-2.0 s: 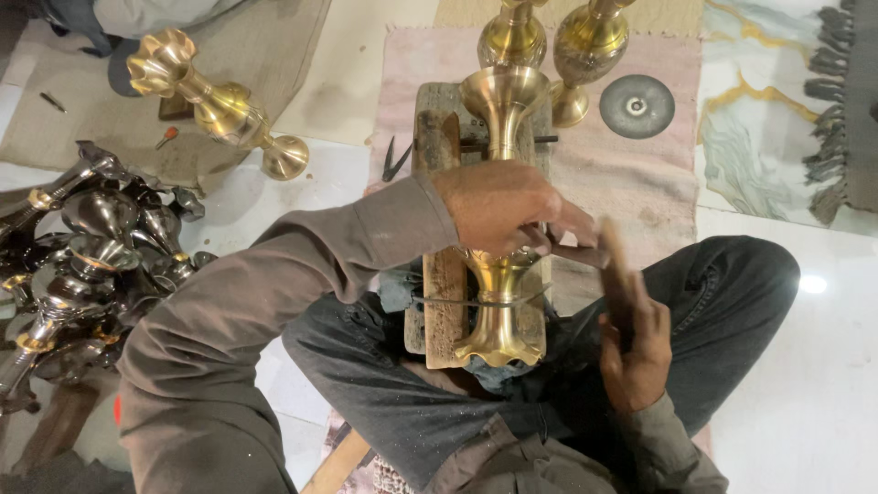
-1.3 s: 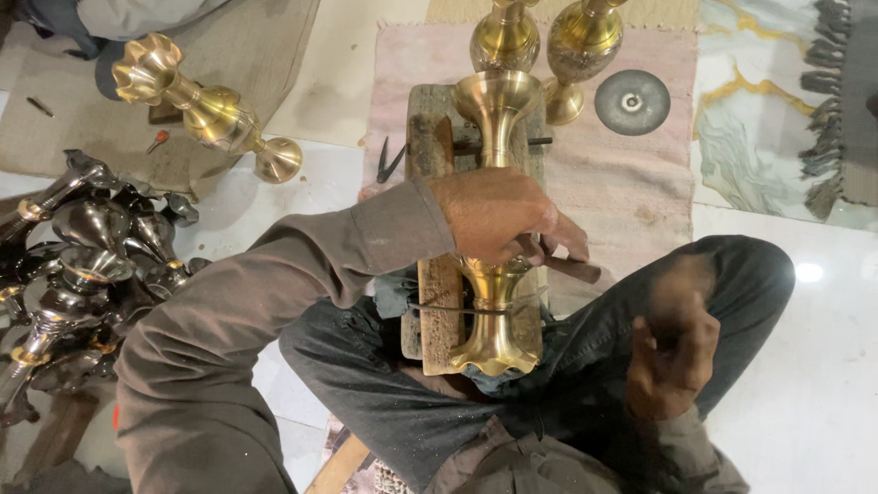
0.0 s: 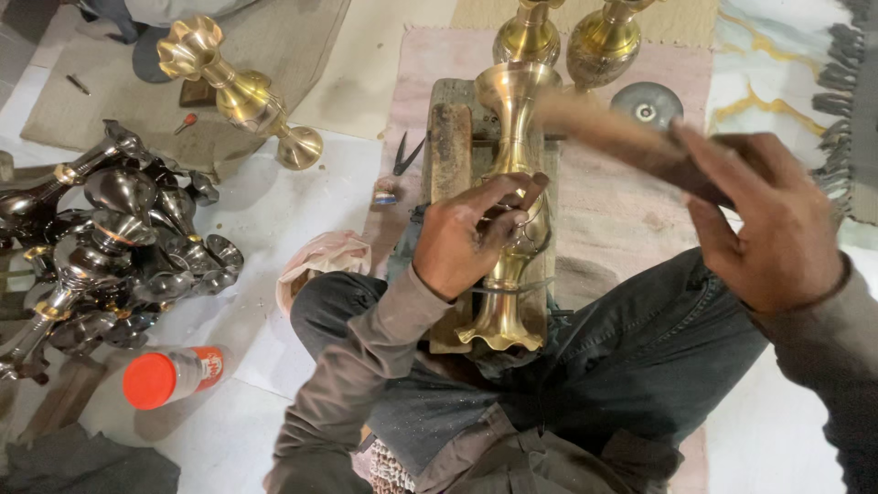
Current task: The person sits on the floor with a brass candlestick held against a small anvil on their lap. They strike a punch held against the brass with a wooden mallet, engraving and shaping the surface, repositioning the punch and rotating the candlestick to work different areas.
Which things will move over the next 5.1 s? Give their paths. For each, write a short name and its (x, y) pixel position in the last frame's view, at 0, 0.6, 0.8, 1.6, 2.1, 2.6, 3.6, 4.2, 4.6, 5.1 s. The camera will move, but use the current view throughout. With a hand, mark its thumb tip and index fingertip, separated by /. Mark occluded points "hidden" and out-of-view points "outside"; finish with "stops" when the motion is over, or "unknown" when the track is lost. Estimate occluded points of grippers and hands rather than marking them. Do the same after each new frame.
wooden stick mallet: (652, 148) (629, 159) (608, 168) (648, 152) (625, 152) (642, 133) (614, 262) (650, 261) (641, 275) (604, 296)
metal engraving punch: (524, 196) (480, 231) (479, 234) (480, 230) (478, 229) (495, 209) (557, 210) (572, 229) (576, 241) (566, 194)
left hand: (521, 213)/(527, 177) (507, 224)/(494, 205) (505, 234)/(488, 211) (499, 223)/(476, 196) (500, 219)/(483, 199) (510, 219)/(500, 176) (542, 224)/(574, 189) (538, 231)/(597, 214) (547, 238)/(600, 229) (546, 217)/(587, 173)
right hand: (690, 194)/(683, 123) (679, 174)/(616, 145) (655, 182)/(597, 137) (640, 171)/(610, 127) (644, 177)/(575, 147) (701, 182)/(675, 102) (632, 296)/(624, 242) (646, 297)/(679, 255) (633, 319)/(660, 276) (584, 340)/(610, 286)

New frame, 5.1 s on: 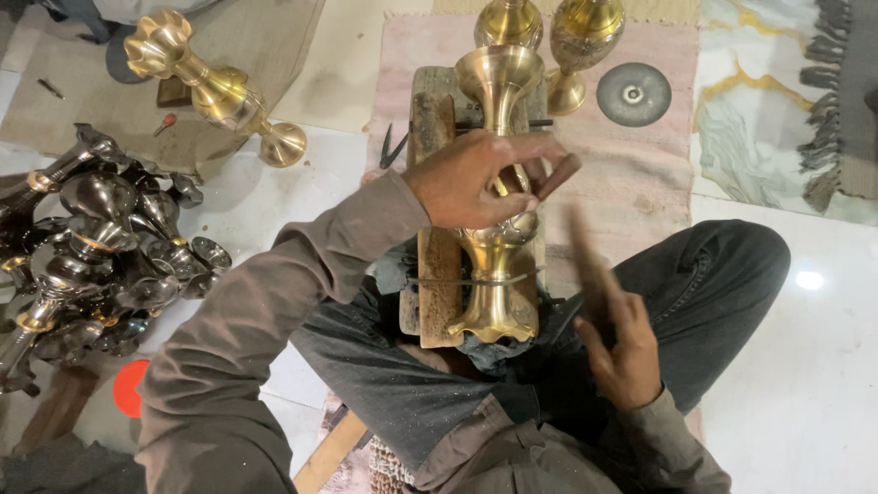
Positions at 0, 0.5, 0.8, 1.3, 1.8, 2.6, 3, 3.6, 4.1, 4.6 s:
wooden stick mallet: (597, 281) (602, 282) (625, 274) (629, 301) (638, 295) (663, 336) (668, 336) (647, 271) (662, 233) (688, 218)
metal engraving punch: (553, 180) (570, 230) (570, 235) (575, 253) (575, 262) (569, 274) (567, 274) (569, 247) (561, 216) (545, 203)
left hand: (535, 204)/(574, 158) (526, 216)/(593, 212) (531, 229)/(594, 217) (538, 229)/(596, 244) (539, 236)/(588, 253) (543, 255)/(587, 267) (540, 254)/(582, 268) (536, 236)/(586, 233) (533, 220)/(572, 201) (529, 213)/(553, 178)
right hand: (578, 326)/(602, 271) (593, 316)/(616, 267) (606, 324)/(640, 275) (608, 321)/(648, 298) (609, 312)/(652, 290) (613, 302)/(648, 297) (617, 303)/(650, 295) (630, 297)/(667, 272) (666, 272)/(691, 222) (669, 260)/(712, 198)

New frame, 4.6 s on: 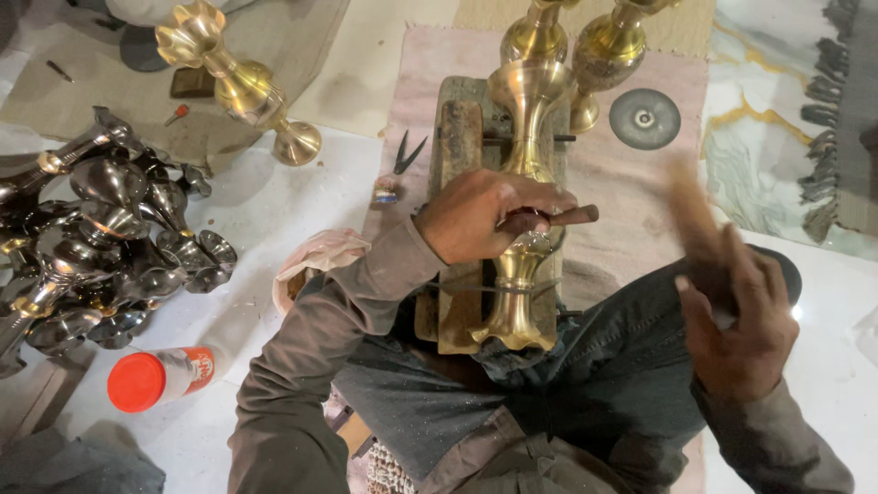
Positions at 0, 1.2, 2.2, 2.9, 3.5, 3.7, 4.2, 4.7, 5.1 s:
wooden stick mallet: (704, 240) (662, 248) (715, 241) (639, 252) (691, 262) (689, 270) (632, 269) (636, 274) (587, 357)
metal engraving punch: (565, 217) (558, 223) (548, 221) (526, 231) (533, 240) (532, 242) (514, 242) (410, 204) (430, 276)
left hand: (549, 225)/(575, 193) (543, 234)/(568, 206) (533, 233)/(561, 204) (507, 238)/(540, 230) (508, 240)/(539, 219) (501, 241)/(537, 223) (491, 245)/(529, 231) (424, 209)/(420, 193) (431, 281)/(427, 263)
right hand: (683, 280)/(729, 221) (685, 297)/(694, 246) (687, 284)/(747, 224) (691, 284)/(675, 249) (696, 292)/(714, 247) (689, 293)/(718, 247) (698, 296)/(673, 273) (642, 314)/(662, 261) (544, 377)/(575, 364)

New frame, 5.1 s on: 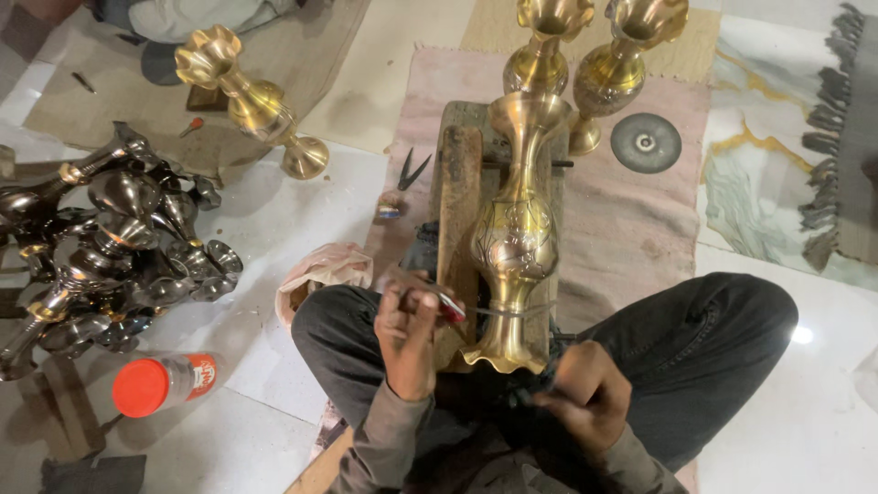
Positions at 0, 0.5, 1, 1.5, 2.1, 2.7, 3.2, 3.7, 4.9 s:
wooden stick mallet: (582, 377) (558, 370) (589, 327) (578, 347) (535, 375) (552, 370) (519, 384) (621, 296) (600, 255)
metal engraving punch: (428, 292) (481, 315) (538, 318) (512, 314) (455, 296) (481, 291) (465, 288) (433, 252) (508, 165)
left hand: (429, 297)/(426, 280) (497, 324)/(485, 306) (560, 322)/(551, 305) (522, 311)/(509, 295) (464, 304)/(459, 292) (490, 303)/(484, 287) (476, 299)/(474, 294) (446, 265)/(437, 253) (507, 192)/(510, 157)
right hand: (538, 396)/(569, 385) (544, 368)/(553, 350) (554, 360)/(555, 331) (549, 360)/(556, 342) (547, 377)/(548, 353) (548, 369)/(550, 352) (540, 383)/(536, 358) (593, 320)/(609, 300) (604, 307)/(617, 257)

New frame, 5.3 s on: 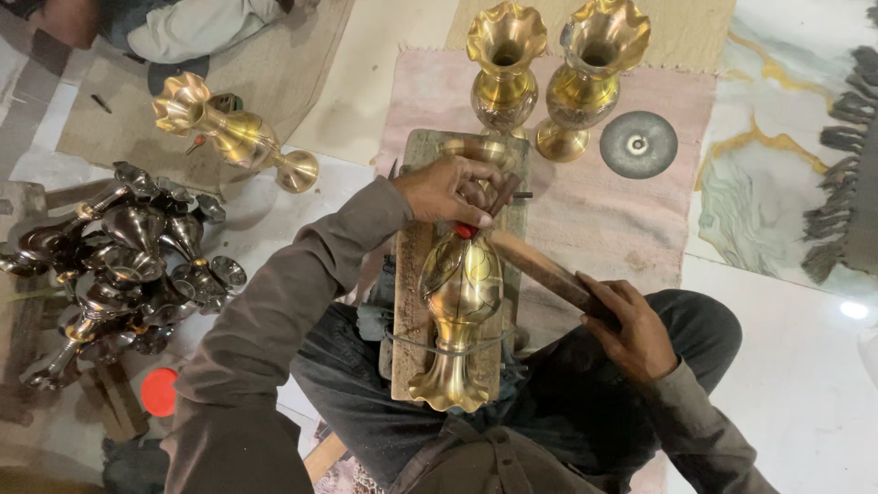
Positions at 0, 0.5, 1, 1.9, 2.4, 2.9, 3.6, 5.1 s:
wooden stick mallet: (560, 280) (570, 271) (594, 214) (598, 198) (587, 201) (598, 184) (595, 159) (570, 151)
metal engraving punch: (501, 200) (509, 210) (509, 205) (510, 198) (510, 193) (505, 189) (497, 184) (485, 180)
left hand: (485, 225)/(499, 183) (493, 232)/(514, 190) (493, 228)/(509, 184) (496, 222)/(513, 180) (494, 219)/(514, 175) (490, 215)/(504, 165) (488, 215)/(496, 164) (490, 211)/(488, 157)
right hand: (583, 322)/(581, 274) (604, 310)/(590, 265) (606, 270)/(612, 223) (602, 249)/(605, 197) (608, 240)/(601, 189) (604, 223)/(610, 168) (603, 203)/(605, 143) (603, 189)/(584, 134)

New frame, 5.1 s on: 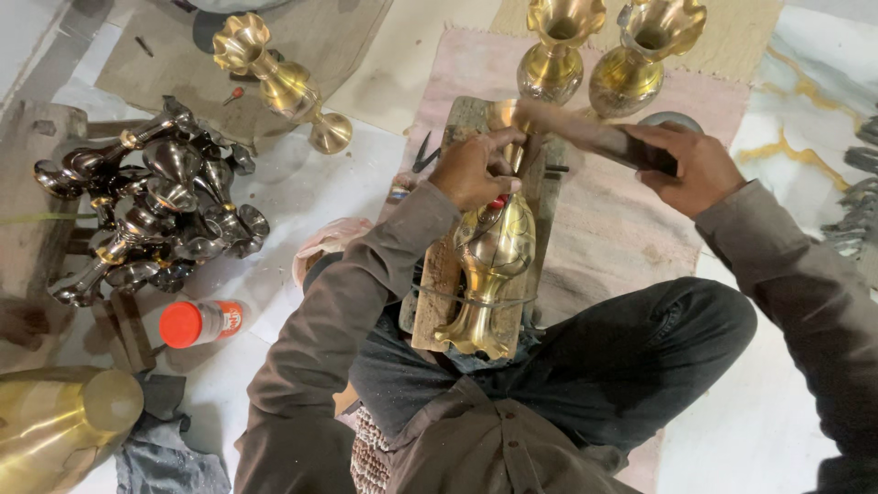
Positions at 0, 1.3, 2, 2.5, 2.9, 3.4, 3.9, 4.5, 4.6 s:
wooden stick mallet: (604, 139) (601, 137) (600, 138) (617, 124) (599, 136) (616, 101) (611, 108) (607, 125) (614, 125)
left hand: (518, 188)/(522, 137) (513, 187)/(514, 139) (512, 189)/(515, 141) (513, 190)/(514, 143) (511, 189)/(514, 142) (511, 196)/(512, 144) (510, 196)/(504, 144) stops
right hand: (630, 179)/(619, 124) (647, 168)/(617, 122) (647, 171)/(621, 122) (640, 162)/(631, 105) (652, 169)/(623, 123) (638, 158)/(644, 94) (638, 162)/(633, 100) (651, 153)/(627, 106) (646, 162)/(626, 112)

